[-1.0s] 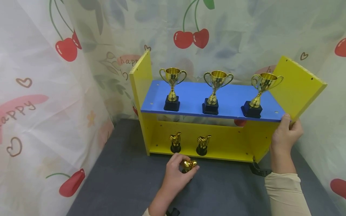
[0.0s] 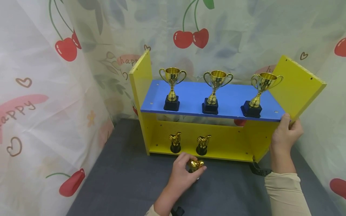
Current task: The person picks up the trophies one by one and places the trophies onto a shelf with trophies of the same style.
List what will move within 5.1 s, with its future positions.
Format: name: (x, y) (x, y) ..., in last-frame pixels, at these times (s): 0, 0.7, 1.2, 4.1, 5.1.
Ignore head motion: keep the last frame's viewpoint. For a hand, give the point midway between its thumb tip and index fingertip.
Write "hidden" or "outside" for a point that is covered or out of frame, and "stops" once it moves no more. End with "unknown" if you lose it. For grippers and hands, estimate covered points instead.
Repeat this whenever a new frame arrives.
small gold thumbs-up trophy: (196, 166) (202, 168) (203, 168) (224, 160) (232, 156)
left hand: (201, 163) (207, 165) (208, 165) (229, 158) (236, 155)

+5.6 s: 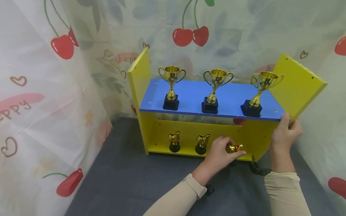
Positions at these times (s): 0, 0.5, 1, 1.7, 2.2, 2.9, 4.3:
left hand: (237, 149) (238, 146) (239, 144) (238, 142) (240, 142) (239, 141) (234, 149)

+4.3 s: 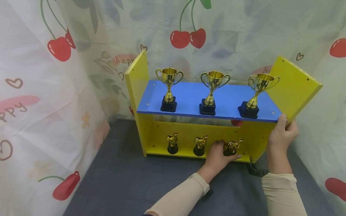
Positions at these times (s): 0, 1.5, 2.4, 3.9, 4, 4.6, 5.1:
left hand: (232, 150) (228, 159) (222, 159) (203, 152) (202, 152) (197, 150) (194, 149)

